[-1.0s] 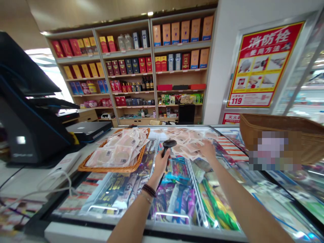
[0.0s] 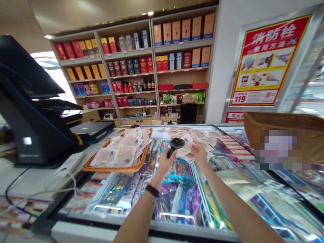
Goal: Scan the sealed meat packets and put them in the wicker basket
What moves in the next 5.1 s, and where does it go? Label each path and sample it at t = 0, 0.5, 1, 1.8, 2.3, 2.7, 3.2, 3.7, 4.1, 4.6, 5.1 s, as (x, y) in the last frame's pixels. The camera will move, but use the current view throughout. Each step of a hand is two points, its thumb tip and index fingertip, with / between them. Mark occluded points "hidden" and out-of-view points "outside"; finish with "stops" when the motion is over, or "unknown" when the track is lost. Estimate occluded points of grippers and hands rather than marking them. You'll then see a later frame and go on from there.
black handheld barcode scanner: (176, 144) (177, 145) (167, 140) (91, 139) (121, 133) (159, 131) (179, 146) (180, 147) (185, 150) stops
sealed meat packet: (186, 144) (186, 146) (187, 145) (131, 139) hidden hidden hidden hidden hidden hidden hidden
sealed meat packet: hidden hidden hidden hidden hidden (200, 150) (198, 148) (195, 149) (193, 144) stops
left hand: (179, 149)/(175, 155) (180, 151)/(175, 157) (169, 144)/(166, 151) (95, 141)/(97, 151) (123, 137)/(122, 146) (162, 135)/(159, 144) (182, 149)/(179, 157) (184, 151)/(180, 157) (188, 155)/(184, 160) (190, 157)/(185, 162) (188, 156)/(183, 161)
right hand: (188, 145)/(189, 140) (187, 144)/(188, 140) (190, 143)/(193, 140) (129, 136)/(128, 126) (161, 131)/(157, 130) (199, 139)/(199, 139) (199, 152)/(199, 145) (195, 154)/(197, 149) (196, 148)/(198, 145) stops

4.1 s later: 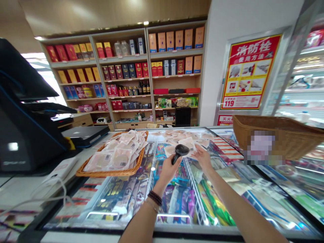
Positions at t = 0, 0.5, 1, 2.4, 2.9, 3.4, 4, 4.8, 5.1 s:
black handheld barcode scanner: (180, 151) (182, 152) (181, 152) (116, 140) (171, 141) (183, 151) (191, 153) (152, 131) (110, 129)
sealed meat packet: hidden hidden hidden hidden (194, 151) (197, 152) (196, 151) (180, 137) (146, 133)
left hand: (183, 156)/(179, 161) (185, 158)/(181, 163) (183, 156)/(179, 162) (120, 143)/(118, 152) (175, 143)/(171, 152) (187, 154)/(182, 161) (193, 157)/(187, 165) (154, 133)/(153, 142) (114, 132)/(115, 141)
right hand: (191, 150)/(193, 147) (193, 150)/(193, 147) (192, 149)/(194, 147) (156, 134)/(154, 133) (205, 148)/(202, 147) (200, 154)/(202, 152) (200, 153)/(204, 150) (187, 137)/(191, 137) (151, 131)/(157, 131)

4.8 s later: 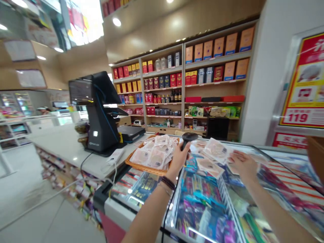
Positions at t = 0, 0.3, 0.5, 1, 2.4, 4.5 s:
black handheld barcode scanner: (188, 138) (153, 131) (140, 136) (159, 138) (209, 163) (135, 137)
sealed meat packet: (217, 150) (180, 139) (162, 149) hidden hidden hidden
sealed meat packet: (210, 168) (210, 168) (210, 168) (210, 168) (221, 166) (153, 150)
left hand: (191, 141)/(188, 149) (156, 134)/(155, 142) (143, 137)/(141, 146) (162, 141)/(159, 149) (212, 168)/(205, 175) (137, 140)/(135, 149)
right hand: (227, 152)/(232, 153) (185, 138)/(191, 139) (169, 144)/(172, 144) (207, 153)/(205, 152) (220, 161)/(225, 167) (154, 146)/(156, 145)

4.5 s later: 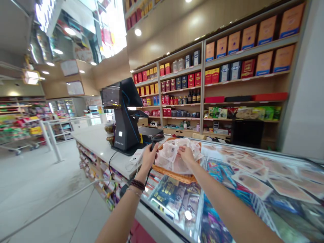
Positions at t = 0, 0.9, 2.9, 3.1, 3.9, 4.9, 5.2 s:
black handheld barcode scanner: (157, 139) (212, 148) (235, 168) (210, 149) (158, 142) (231, 152) (250, 172)
sealed meat packet: (252, 183) (252, 183) hidden (245, 162) (177, 149) hidden hidden
left hand: (159, 142)/(156, 151) (217, 152)/(210, 161) (242, 172)/(232, 180) (214, 153)/(208, 161) (162, 145)/(159, 154) (237, 156)/(228, 166) (260, 176)/(247, 186)
right hand: (175, 149)/(176, 148) (274, 172)/(269, 171) unknown

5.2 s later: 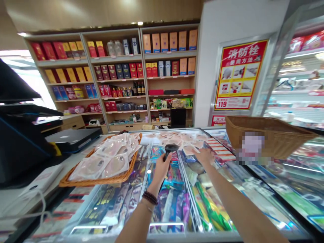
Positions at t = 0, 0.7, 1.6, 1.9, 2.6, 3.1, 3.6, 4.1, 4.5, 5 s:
black handheld barcode scanner: (170, 149) (173, 152) (174, 154) (167, 149) (81, 140) (44, 152) (115, 134) (160, 144) (159, 149) (165, 150)
sealed meat packet: (190, 151) (190, 151) (190, 152) (190, 151) (132, 132) (114, 148) hidden hidden hidden hidden
left hand: (174, 151)/(170, 160) (177, 155)/(172, 163) (178, 158)/(172, 167) (170, 151)/(166, 160) (84, 141)/(86, 153) (53, 152)/(54, 168) (117, 136)/(118, 148) (163, 145)/(161, 155) (161, 150)/(159, 159) (168, 153)/(165, 161)
right hand: (193, 150)/(199, 151) (191, 150)/(198, 152) (191, 150)/(198, 152) (191, 150)/(199, 151) (133, 132)/(138, 129) (112, 140)/(113, 137) (161, 130)/(163, 130) (186, 145)/(188, 148) (180, 145)/(182, 147) unknown

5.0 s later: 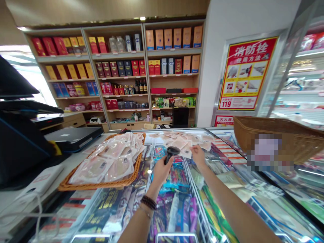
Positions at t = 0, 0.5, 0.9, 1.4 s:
black handheld barcode scanner: (172, 152) (180, 155) (181, 156) (174, 149)
sealed meat packet: (185, 147) (190, 149) (191, 147) (198, 152)
left hand: (175, 155)/(171, 163) (183, 160)/(178, 167) (184, 161)/(178, 168) (177, 153)/(172, 161)

